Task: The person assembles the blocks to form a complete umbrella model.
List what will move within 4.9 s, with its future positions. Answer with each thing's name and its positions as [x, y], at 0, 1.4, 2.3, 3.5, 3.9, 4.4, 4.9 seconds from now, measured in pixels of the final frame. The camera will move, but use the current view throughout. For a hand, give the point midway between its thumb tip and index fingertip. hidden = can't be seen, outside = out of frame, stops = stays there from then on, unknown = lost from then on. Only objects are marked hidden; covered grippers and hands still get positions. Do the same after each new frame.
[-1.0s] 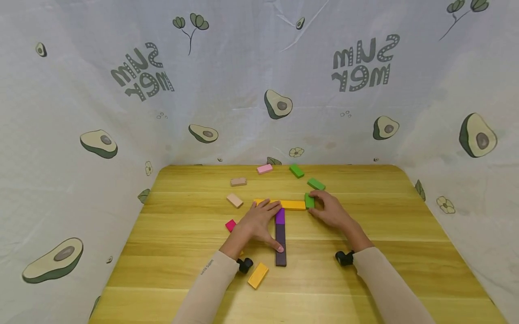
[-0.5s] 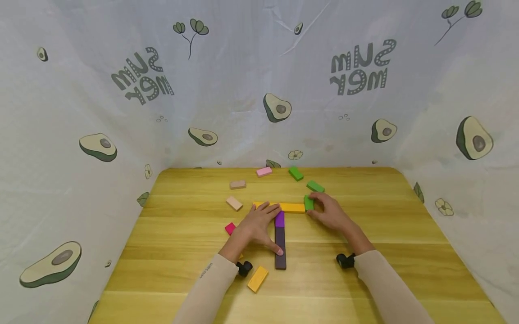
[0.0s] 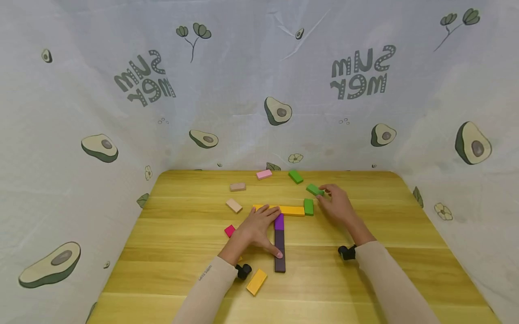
green block: [315, 190] [311, 189] [301, 190] stops
right hand: [328, 194] [322, 192] [313, 193] [315, 194] [315, 193] [315, 189] [313, 186]

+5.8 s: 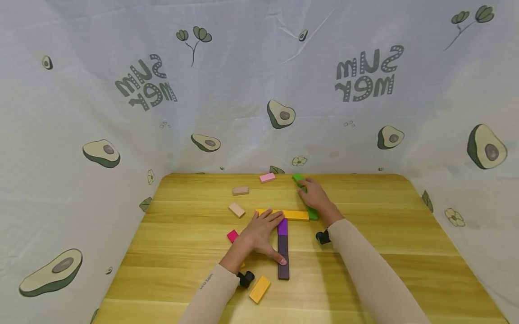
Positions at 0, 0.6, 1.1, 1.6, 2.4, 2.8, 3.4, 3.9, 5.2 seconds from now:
green block: [298, 179] [297, 179] [305, 180] [311, 181] [296, 182] [290, 185] stops
right hand: [309, 186] [309, 183] [315, 183] [323, 185] [308, 185] [304, 187] [306, 188] [315, 188] [308, 188]

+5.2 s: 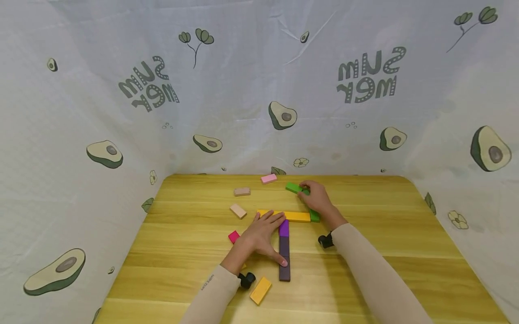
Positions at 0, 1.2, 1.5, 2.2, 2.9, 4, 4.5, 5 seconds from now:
right hand: [309, 190] [312, 194] [313, 199] [312, 205] stops

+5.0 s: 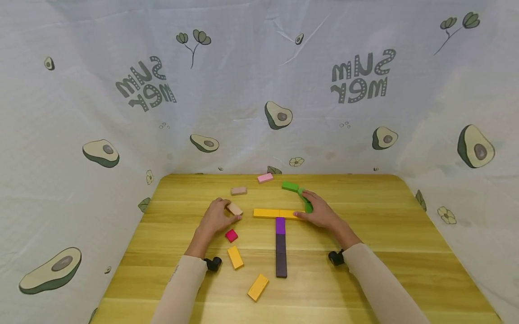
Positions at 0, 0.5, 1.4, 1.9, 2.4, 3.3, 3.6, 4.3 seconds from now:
beige wooden block: [234, 209] [236, 207] [248, 207] stops
left hand: [244, 211] [247, 207] [258, 207] [259, 207] [260, 207] [260, 207] [258, 205] [249, 189]

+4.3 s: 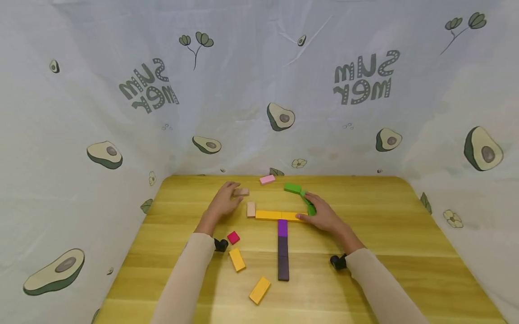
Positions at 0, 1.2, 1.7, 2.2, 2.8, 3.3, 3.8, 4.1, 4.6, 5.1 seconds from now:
beige wooden block: [241, 192] [244, 191] [256, 191] [260, 195] stops
left hand: [251, 191] [252, 193] [263, 193] [267, 196] [266, 196] [265, 195] [265, 196] [265, 195] [266, 195] [267, 187]

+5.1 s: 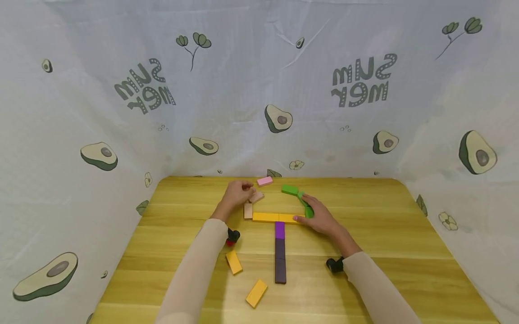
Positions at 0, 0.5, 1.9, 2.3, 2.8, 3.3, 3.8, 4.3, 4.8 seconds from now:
pink block: [264, 181] [265, 181] [259, 185] [262, 184] [272, 188] stops
left hand: [264, 188] [269, 185] [265, 186] [266, 186] [275, 189] [276, 191] [276, 192] [275, 193] [283, 201]

